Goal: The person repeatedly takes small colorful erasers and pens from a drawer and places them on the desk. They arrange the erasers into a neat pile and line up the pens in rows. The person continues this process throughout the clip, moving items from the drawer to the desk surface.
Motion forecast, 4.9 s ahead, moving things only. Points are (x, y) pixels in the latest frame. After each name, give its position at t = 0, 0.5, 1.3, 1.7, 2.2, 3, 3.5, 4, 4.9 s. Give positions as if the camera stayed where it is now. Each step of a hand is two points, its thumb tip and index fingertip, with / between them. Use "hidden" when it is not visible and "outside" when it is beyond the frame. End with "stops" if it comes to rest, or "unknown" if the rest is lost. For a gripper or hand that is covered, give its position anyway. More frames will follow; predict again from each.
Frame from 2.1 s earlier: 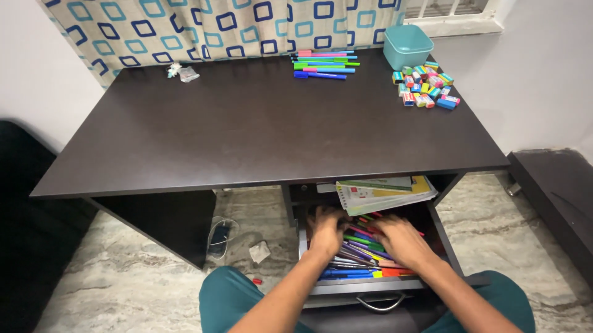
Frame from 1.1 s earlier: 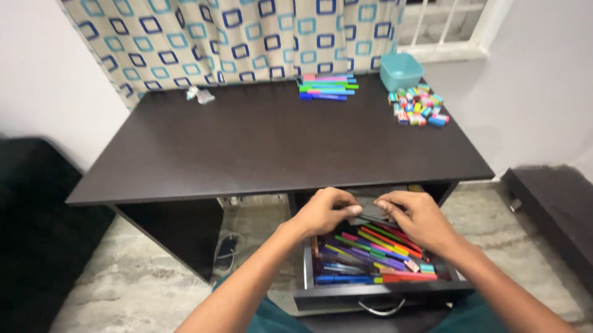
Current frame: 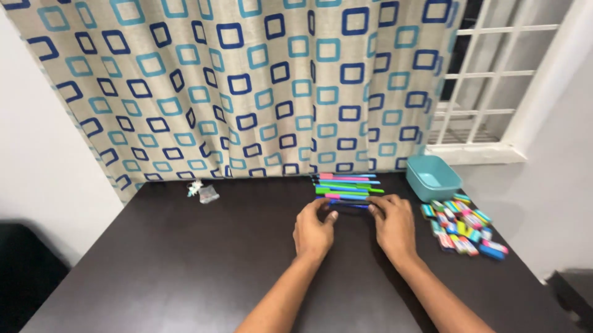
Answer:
black pen: (350, 202) (343, 188) hidden hidden hidden hidden hidden hidden hidden
left hand: (335, 211)/(325, 198) (324, 189)/(313, 192) (340, 203)/(337, 204) (377, 265)/(378, 262) outside outside outside outside outside
right hand: (371, 207)/(369, 200) (365, 187)/(366, 181) (360, 211)/(360, 205) (385, 269)/(382, 263) outside outside outside outside outside

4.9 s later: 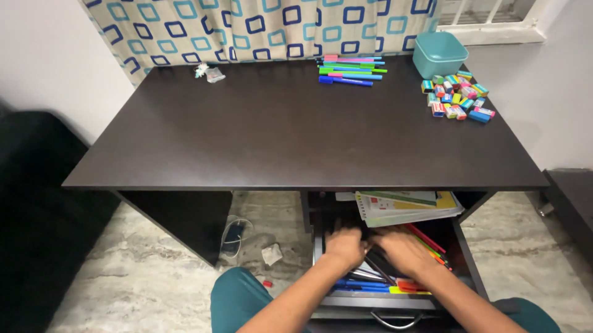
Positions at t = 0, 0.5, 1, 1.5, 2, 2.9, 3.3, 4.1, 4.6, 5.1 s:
peach pen with brown cap: hidden (378, 248) (380, 133) (346, 74) (345, 60) stops
left hand: (369, 245)/(358, 231) (364, 247)/(360, 251) (361, 129)/(358, 123) (328, 69)/(320, 62) (328, 65)/(313, 47) (349, 91)/(351, 90) (402, 172)/(399, 171) (364, 240)/(357, 222) (355, 241)/(346, 223) (347, 234)/(352, 223)
right hand: (382, 252)/(369, 243) (390, 252)/(390, 244) (403, 142)/(399, 126) (367, 81)/(370, 78) (369, 63)/(372, 57) (360, 101)/(357, 86) (421, 177)/(411, 171) (385, 234)/(387, 227) (379, 238)/(372, 227) (388, 235)/(380, 226)

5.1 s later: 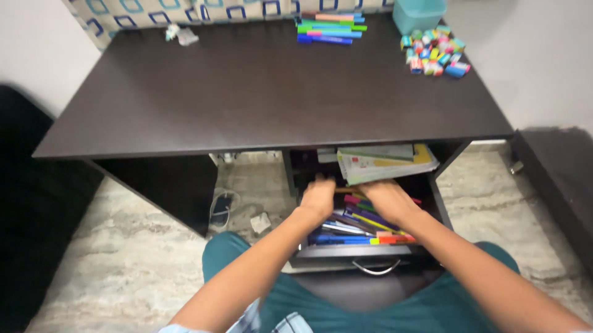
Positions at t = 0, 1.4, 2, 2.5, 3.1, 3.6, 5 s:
orange pen: (350, 191) (317, 30) (315, 32) (319, 29) stops
left hand: (326, 198)/(331, 188) (307, 39)/(290, 7) (318, 43)/(290, 21) (318, 44)/(317, 43) (344, 84)/(344, 83) (370, 186)/(370, 185) (336, 203)/(339, 191)
right hand: (365, 195)/(357, 188) (335, 30)/(337, 22) (337, 24)/(337, 8) (331, 45)/(327, 37) (352, 87)/(347, 80) (395, 189)/(387, 185) (365, 205)/(366, 197)

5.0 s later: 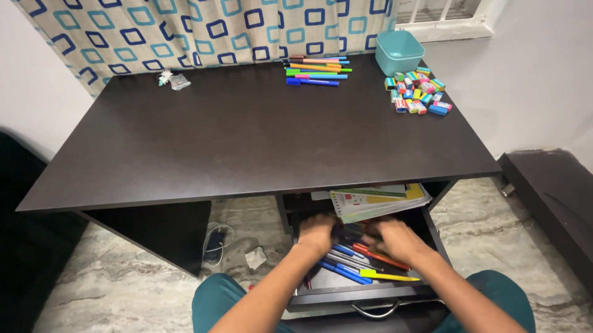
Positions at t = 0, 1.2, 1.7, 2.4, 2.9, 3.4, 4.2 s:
pink pen with peach cap: hidden hidden (357, 231) (363, 179) (321, 90) (309, 68) (307, 67)
left hand: (337, 238)/(339, 224) (344, 224)/(341, 219) (334, 228)/(339, 225) (344, 192)/(340, 197) (295, 86)/(292, 88) (290, 72)/(285, 62) (286, 73)/(281, 63)
right hand: (366, 241)/(368, 232) (348, 230)/(351, 220) (361, 241)/(356, 226) (388, 175)/(372, 163) (346, 95)/(347, 90) (332, 69)/(334, 66) (327, 69)/(330, 66)

